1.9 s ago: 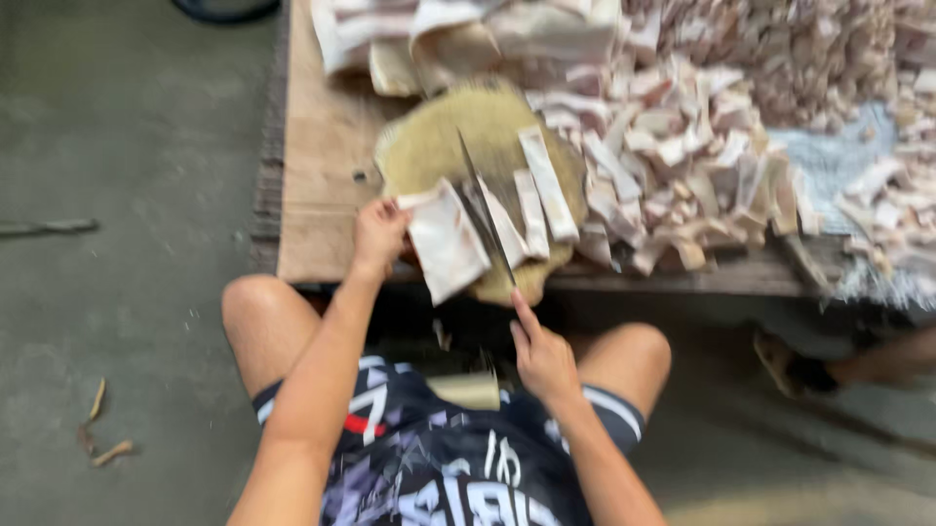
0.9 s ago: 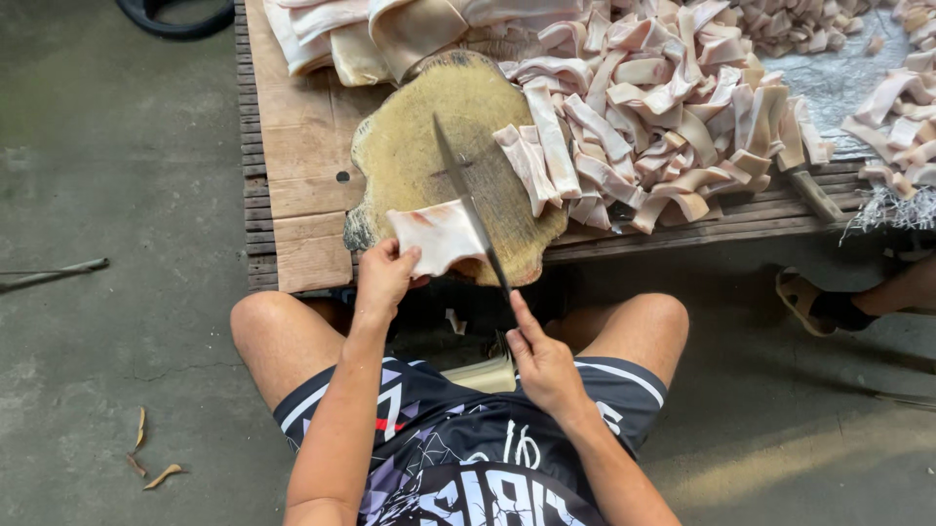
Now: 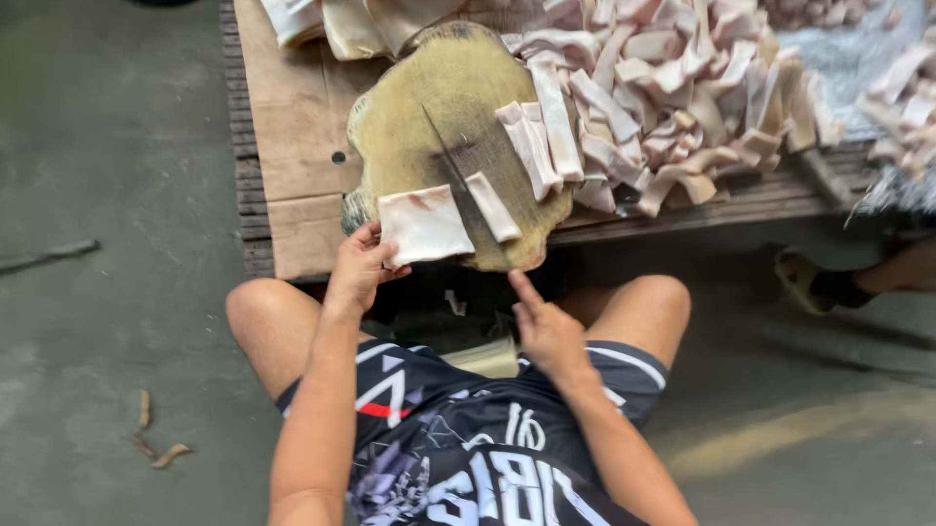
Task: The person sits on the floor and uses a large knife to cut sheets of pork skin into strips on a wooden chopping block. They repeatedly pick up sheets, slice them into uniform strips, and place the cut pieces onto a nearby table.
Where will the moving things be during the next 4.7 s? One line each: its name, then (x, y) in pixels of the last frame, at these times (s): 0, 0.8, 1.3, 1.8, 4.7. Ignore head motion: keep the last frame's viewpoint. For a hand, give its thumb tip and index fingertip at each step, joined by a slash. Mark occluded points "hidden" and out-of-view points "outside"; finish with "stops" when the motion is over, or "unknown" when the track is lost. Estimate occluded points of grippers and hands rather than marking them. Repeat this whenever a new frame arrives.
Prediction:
large knife: (468, 193) (474, 175) (479, 211) hidden (549, 270)
small square piece of pork skin: (424, 225) (463, 218) (461, 230) (451, 217) hidden
left hand: (399, 251)/(400, 230) (430, 193)/(424, 185) (427, 200)/(420, 191) (342, 241)/(339, 238) outside
right hand: (516, 320)/(517, 283) (528, 299)/(530, 252) (511, 304)/(511, 263) (504, 317)/(504, 277) (565, 348)/(558, 356)

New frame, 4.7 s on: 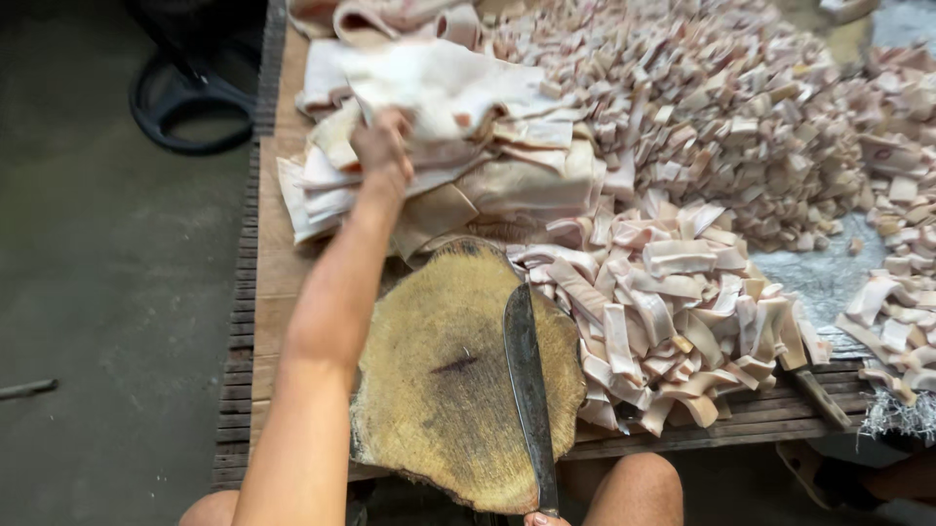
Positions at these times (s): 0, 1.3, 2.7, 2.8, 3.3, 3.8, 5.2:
large knife: (529, 397) (675, 422) (737, 414) (732, 414) (734, 372) (524, 343) (543, 331)
long sheet of pork skin: (439, 88) (732, 169) (513, 331) (510, 332) (542, 320) (525, 316) (507, 307)
left hand: (399, 113)/(388, 96) (645, 49)/(660, 34) (611, 361)/(646, 347) (637, 350)/(667, 335) (645, 170)/(644, 146) (399, 353)/(348, 344) (351, 348)/(352, 335)
right hand: (547, 491)/(540, 498) (635, 517)/(635, 499) (655, 489)/(658, 467) (656, 486)/(658, 463) (647, 491)/(645, 467) (540, 448)/(561, 404) (567, 434)/(574, 396)

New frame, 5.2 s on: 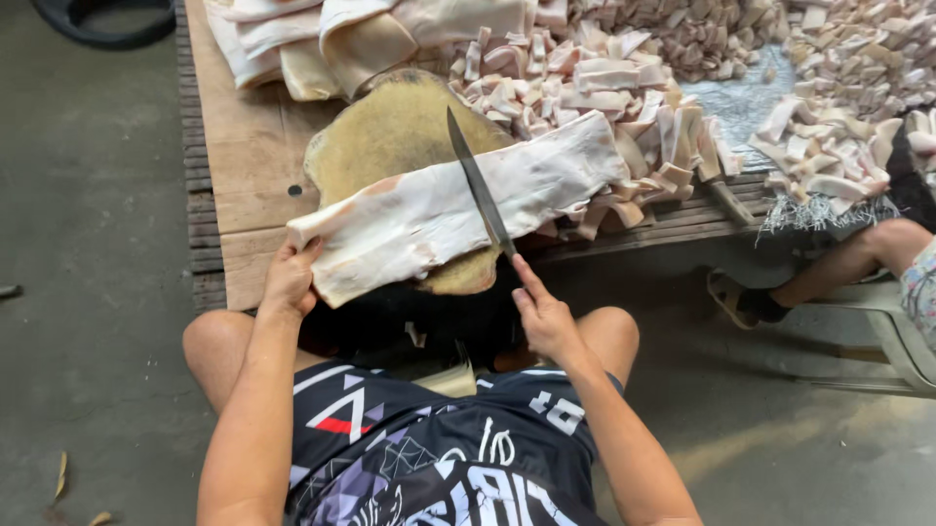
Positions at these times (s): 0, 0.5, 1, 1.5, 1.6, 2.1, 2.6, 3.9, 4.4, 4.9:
large knife: (483, 193) (477, 222) (446, 200) (449, 209) (457, 227) (479, 150) (421, 186) (417, 194) (717, 286) (446, 183)
long sheet of pork skin: (461, 207) (449, 220) (386, 243) (389, 242) (395, 266) (374, 243) (379, 248) (386, 242) (390, 241) (388, 228)
left hand: (317, 242)/(318, 232) (311, 262)/(313, 248) (312, 254)/(315, 244) (314, 254)/(316, 242) (312, 254)/(315, 245) (308, 254)/(312, 246) (318, 253)/(321, 246) (335, 238)/(336, 229) stops
right hand: (510, 281)/(512, 246) (516, 315)/(515, 274) (478, 308)/(479, 268) (484, 306)/(484, 268) (488, 314)/(487, 279) (505, 316)/(516, 281) (475, 313)/(476, 277) (466, 314)/(468, 276) (511, 339)/(519, 298) (483, 296)/(487, 260)

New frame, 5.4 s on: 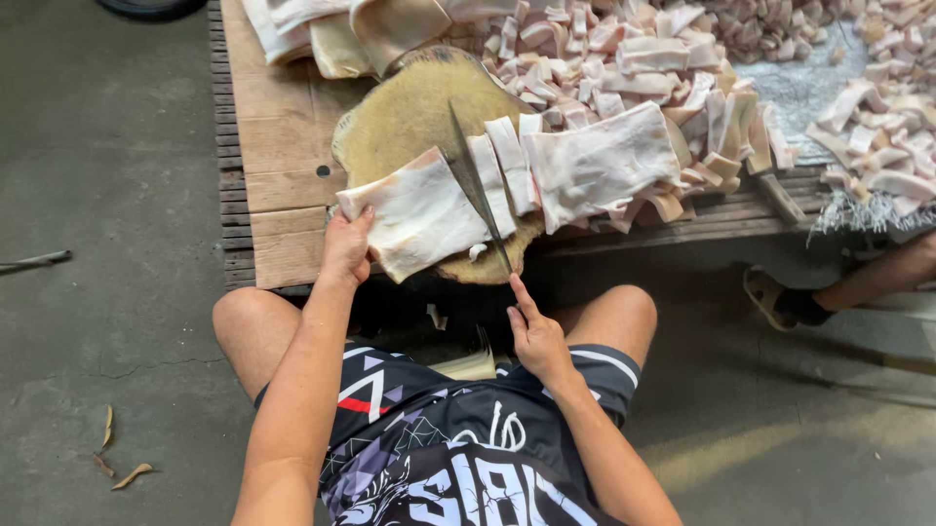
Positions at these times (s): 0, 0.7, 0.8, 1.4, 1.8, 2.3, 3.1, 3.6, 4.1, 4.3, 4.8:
large knife: (480, 193) (461, 147) (536, 141) (461, 215) (467, 221) (464, 207) (521, 193) (518, 186) (510, 186) (474, 174) (536, 144)
long sheet of pork skin: (417, 215) (423, 226) (425, 220) (428, 231) (429, 235) (467, 270) (499, 187) (502, 219) (440, 250) (437, 242) (443, 235)
left hand: (374, 207)/(375, 197) (381, 237)/(379, 204) (381, 240)/(379, 208) (392, 225)/(383, 199) (423, 198)/(426, 177) (443, 266)/(447, 249) (480, 219)/(483, 197) (502, 186)/(503, 169) (409, 233)/(406, 221) stops
right hand: (512, 306)/(518, 266) (527, 315)/(529, 262) (555, 328)/(565, 276) (504, 322)/(506, 283) (510, 334)/(513, 294) (503, 322)/(505, 282) (555, 280)/(557, 249) (536, 277)/(544, 244) (540, 284)/(548, 248) (514, 308)/(520, 266) (568, 323)/(583, 280)

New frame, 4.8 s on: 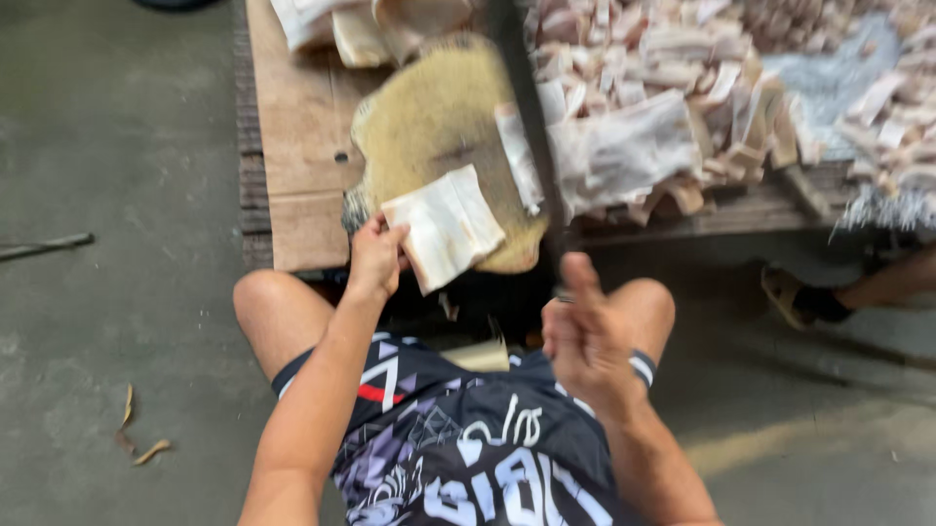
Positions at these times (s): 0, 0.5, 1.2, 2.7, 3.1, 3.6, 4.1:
large knife: (531, 131) (466, 199) (472, 216) (477, 191) (522, 129) (550, 136) (478, 201)
long sheet of pork skin: (443, 226) (440, 237) (420, 250) (440, 225) (450, 223) (441, 227) (441, 227)
left hand: (406, 229)/(402, 213) (400, 230)/(395, 219) (388, 243)/(378, 226) (423, 263)/(421, 256) (435, 261)/(430, 257) (422, 266)/(422, 265) (414, 247)/(406, 239)
right hand: (563, 318)/(578, 274) (505, 310)/(506, 273) (505, 326)/(507, 286) (509, 306)/(516, 265) (519, 337)/(539, 305) (550, 333)/(578, 283) (526, 319)/(533, 275)

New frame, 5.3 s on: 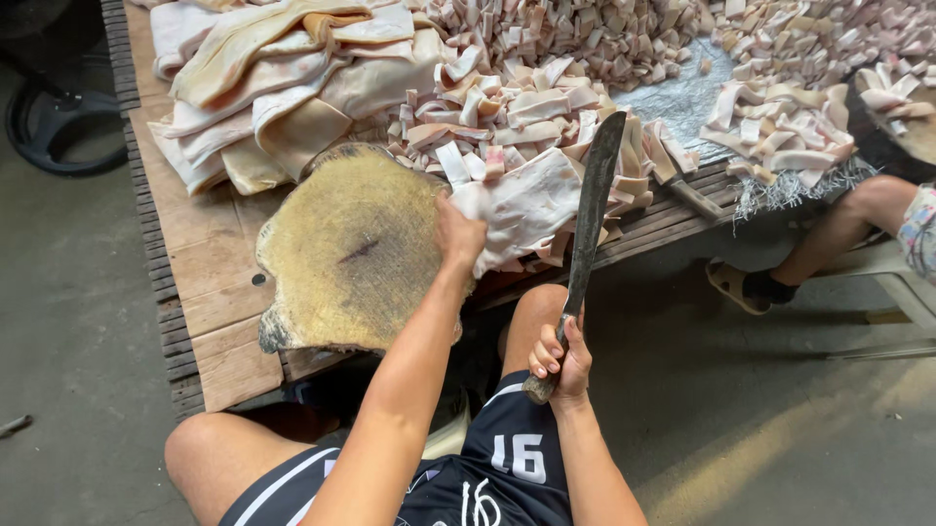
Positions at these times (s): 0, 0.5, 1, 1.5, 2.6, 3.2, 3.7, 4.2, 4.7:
large knife: (588, 241) (587, 227) (528, 221) (523, 222) (493, 246) (410, 223) (396, 152) (408, 218) (408, 245)
rectangular half sheet of pork skin: (524, 205) (372, 283) (355, 265) (349, 258) (345, 285) (339, 302) (331, 308) (325, 306) (323, 305)
left hand: (482, 218)/(458, 201) (329, 299)/(299, 277) (382, 233)/(379, 232) (422, 333)/(446, 295) (293, 273)/(282, 237) (335, 328)/(320, 316) (327, 333)/(314, 320) (328, 333)/(313, 320) (322, 337)/(306, 324)
right hand: (575, 322)/(569, 308) (589, 321)/(585, 295) (543, 302)/(538, 304) (537, 305)/(537, 280) (518, 315)/(519, 280) (474, 341)/(471, 304) (489, 341)/(491, 286) (471, 327)/(465, 290) (467, 348)/(462, 309)

